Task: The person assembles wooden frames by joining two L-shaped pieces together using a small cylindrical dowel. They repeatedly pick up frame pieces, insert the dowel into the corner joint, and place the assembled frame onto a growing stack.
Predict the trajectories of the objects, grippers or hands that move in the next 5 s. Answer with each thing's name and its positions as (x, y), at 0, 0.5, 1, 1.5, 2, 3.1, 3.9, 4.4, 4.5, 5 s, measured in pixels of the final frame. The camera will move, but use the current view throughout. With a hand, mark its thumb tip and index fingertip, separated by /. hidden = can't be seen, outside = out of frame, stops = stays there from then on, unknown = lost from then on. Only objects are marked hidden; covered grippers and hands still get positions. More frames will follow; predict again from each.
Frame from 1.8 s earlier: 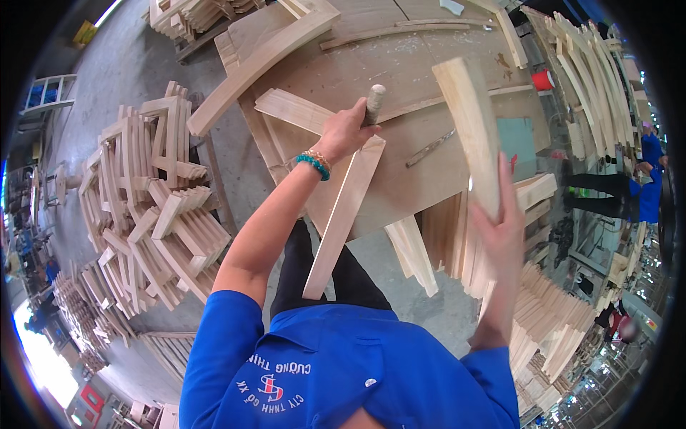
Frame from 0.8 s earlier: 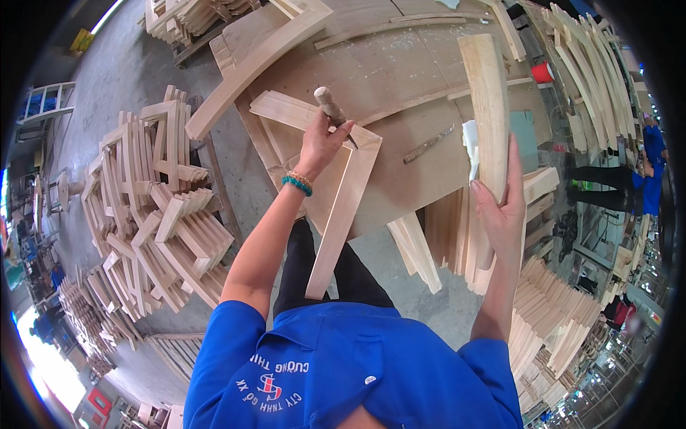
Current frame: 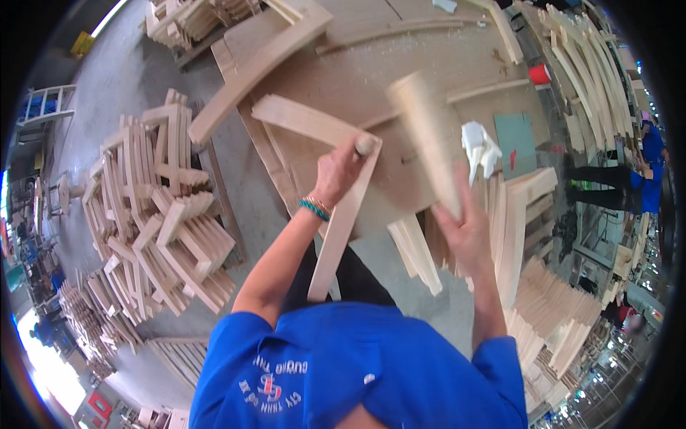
wooden-handled chisel: (363, 147) (375, 251) (326, 255) (316, 266) (236, 76) (227, 185) (301, 246) (249, 250) (248, 248) (258, 237)
wooden striking stick: (432, 150) (448, 172) (448, 144) stops
L-shaped wooden frame piece: (356, 180) (356, 180) (351, 162) (369, 152) (316, 16) (282, 40) stops
L-shaped wooden frame piece: (416, 249) (416, 249) (416, 249) (416, 249) (416, 249) (431, 239) (514, 242) (349, 172) (343, 176) (355, 184)
left hand: (365, 151)/(357, 137) (371, 242)/(376, 233) (340, 266)/(322, 246) (327, 275)/(314, 244) (241, 93)/(234, 64) (239, 194)/(239, 178) (302, 272)/(314, 226) (259, 270)/(253, 255) (257, 268)/(250, 252) (264, 245)/(254, 237)
right hand: (443, 203)/(466, 158) (433, 188)/(463, 169) (385, 178)/(405, 153) (358, 190)/(367, 172) (303, 34)/(320, 32) (404, 238)/(416, 224) (486, 279)/(452, 225) (355, 192)/(319, 183) (333, 194)/(317, 200) (392, 188)/(402, 188)

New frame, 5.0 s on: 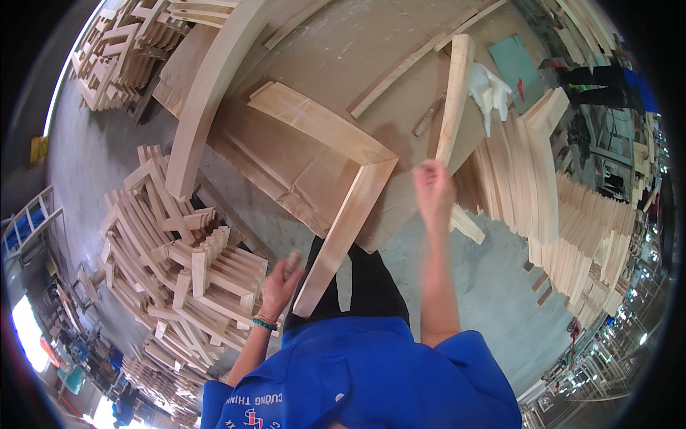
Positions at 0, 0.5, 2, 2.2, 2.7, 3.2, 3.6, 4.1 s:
wooden-handled chisel: (292, 265) (336, 131) (331, 133) (345, 123) (408, 141) (407, 221) (425, 198) (420, 187)
wooden striking stick: (454, 102) (495, 107) (533, 193) (530, 196) (575, 209) (510, 217) (511, 213) (504, 204)
left hand: (302, 272)/(288, 266) (355, 142)/(344, 121) (352, 134)/(335, 125) (368, 131)/(349, 121) (408, 157)/(400, 138) (406, 218)/(411, 214) (421, 204)/(432, 194) (416, 189)/(424, 178)
right hand: (415, 169)/(426, 164) (477, 150)/(483, 139) (511, 240)/(546, 195) (508, 241)/(541, 196) (478, 247)/(498, 203) (491, 255)/(524, 219) (488, 252)/(518, 216) (489, 245)/(519, 209)

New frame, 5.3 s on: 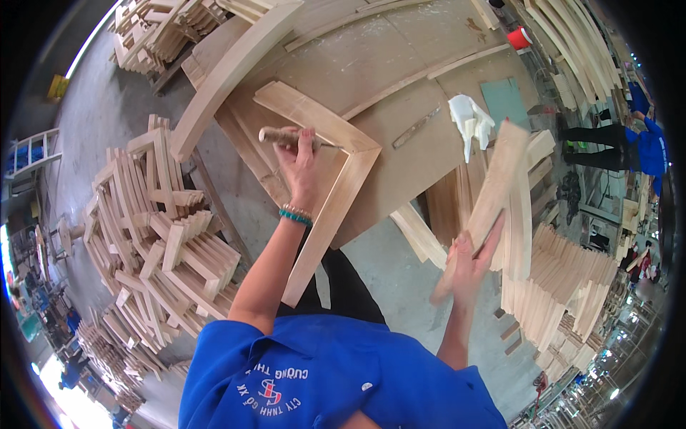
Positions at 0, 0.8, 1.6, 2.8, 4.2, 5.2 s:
wooden-handled chisel: (293, 138) (309, 130) (336, 129) (301, 264) (232, 184) (181, 90)
wooden striking stick: (488, 204) (430, 222) (382, 118) (402, 201) (378, 152) (378, 152)
L-shaped wooden frame piece: (353, 175) (353, 175) (353, 175) (378, 181) (259, 38) (259, 38)
left hand: (306, 132)/(297, 131) (323, 123)/(313, 119) (348, 130)/(335, 123) (299, 270)/(292, 239) (257, 189)/(255, 183) (211, 85)/(214, 73)
right hand: (462, 235)/(494, 214) (417, 250)/(445, 221) (437, 195)/(428, 140) (391, 217)/(415, 196) (414, 13)/(444, 1) outside/(289, 0)

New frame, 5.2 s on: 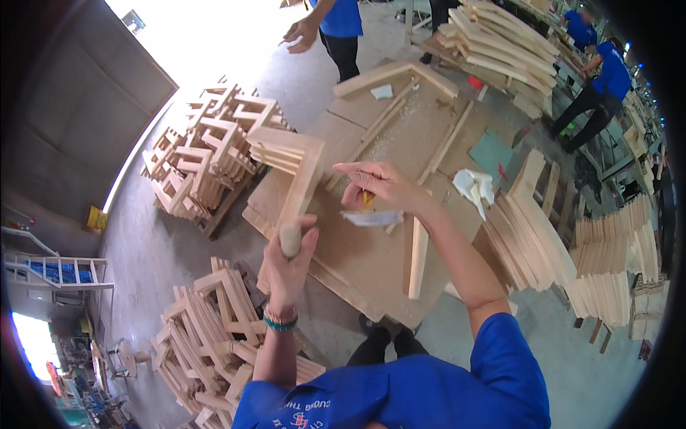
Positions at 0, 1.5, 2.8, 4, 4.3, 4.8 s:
wooden-handled chisel: (290, 239) (356, 310) (196, 405) (342, 325) (365, 323) (356, 331)
L-shaped wooden frame piece: (532, 214) (532, 214) (532, 214) (532, 214) (535, 211) (437, 256)
green ID badge in clear holder: (372, 217) (371, 277) (213, 402) hidden hidden hidden
left hand: (311, 234)/(308, 226) (358, 299)/(363, 291) outside (334, 304)/(351, 303) (360, 309)/(372, 305) (355, 316)/(356, 312)
right hand: (351, 171)/(335, 169) (392, 302)/(394, 287) outside (512, 247)/(532, 229) (536, 230)/(544, 213) (434, 297)/(446, 267)

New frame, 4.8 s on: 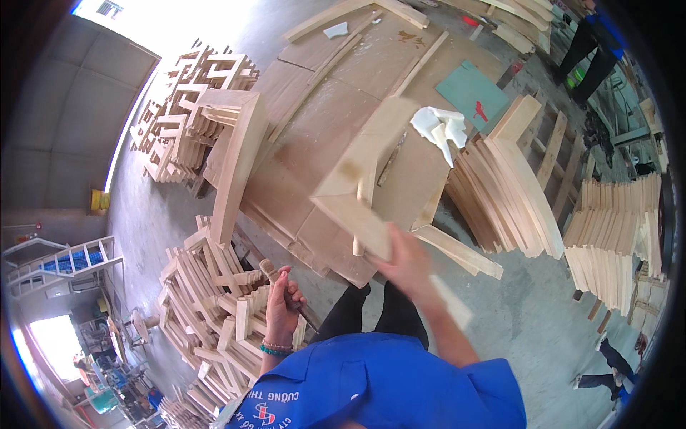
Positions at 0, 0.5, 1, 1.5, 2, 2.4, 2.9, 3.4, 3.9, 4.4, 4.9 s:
wooden-handled chisel: (285, 290) (240, 272) (240, 172) (244, 168) (263, 153) (226, 172) (247, 161) (280, 152) (230, 198) (353, 162) (375, 215)
wooden striking stick: (362, 198) (362, 198) (374, 188) (356, 172) (317, 86) (316, 126) (333, 163) (376, 120) (372, 195) (376, 171) (402, 218)
L-shaped wooden frame piece: (354, 214) (282, 190) stops
left hand: (281, 274)/(287, 269) (245, 271)/(243, 264) (253, 167)/(250, 165) (255, 163)/(253, 160) (276, 156)/(268, 154) (237, 161)/(235, 160) (260, 157)/(256, 156) (291, 157)/(282, 149) (231, 190)/(239, 190) (357, 172)/(353, 156) (376, 229)/(370, 208)
right hand: (375, 259)/(391, 224) (301, 222)/(304, 196) (368, 207)/(385, 191) (350, 221)/(371, 190) (306, 148)/(321, 95) (322, 183)/(341, 134) (342, 211)/(357, 168) (316, 181)/(323, 141) (368, 227)/(392, 197) (362, 189)/(391, 172) (380, 243)/(407, 229)

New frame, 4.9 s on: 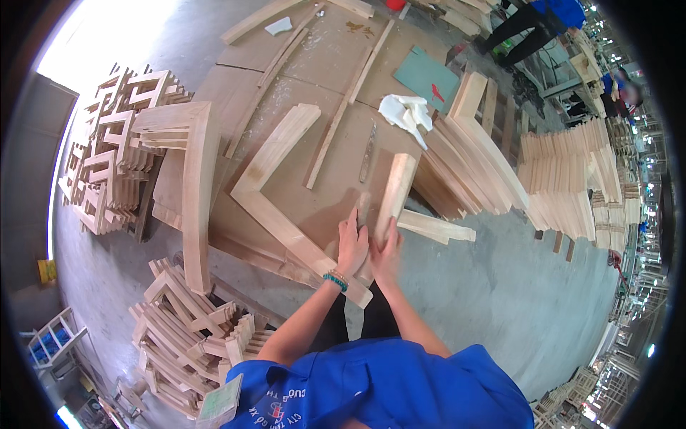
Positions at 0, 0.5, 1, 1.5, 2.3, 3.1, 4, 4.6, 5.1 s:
wooden-handled chisel: (361, 212) (361, 198) (360, 200) (358, 213) hidden hidden hidden hidden hidden
L-shaped wooden frame piece: (264, 212) (264, 212) (264, 212) (264, 212) (240, 212) (206, 405) (155, 423) (145, 350) (175, 322)
left hand: (365, 226)/(352, 207) (363, 213)/(352, 197) (354, 212)/(346, 196) (244, 302)/(236, 295) (298, 367)/(292, 359) (218, 405)/(214, 386) (158, 421)/(155, 398) (152, 367)/(151, 377) (187, 322)/(194, 331)
right hand: (373, 239)/(396, 218) (369, 219)/(390, 205) (368, 214)/(382, 205) (313, 274)/(314, 240) (313, 261)/(306, 220) (249, 392)/(216, 393) (191, 401)/(171, 389) (99, 324)/(103, 317) (127, 258)/(126, 248)

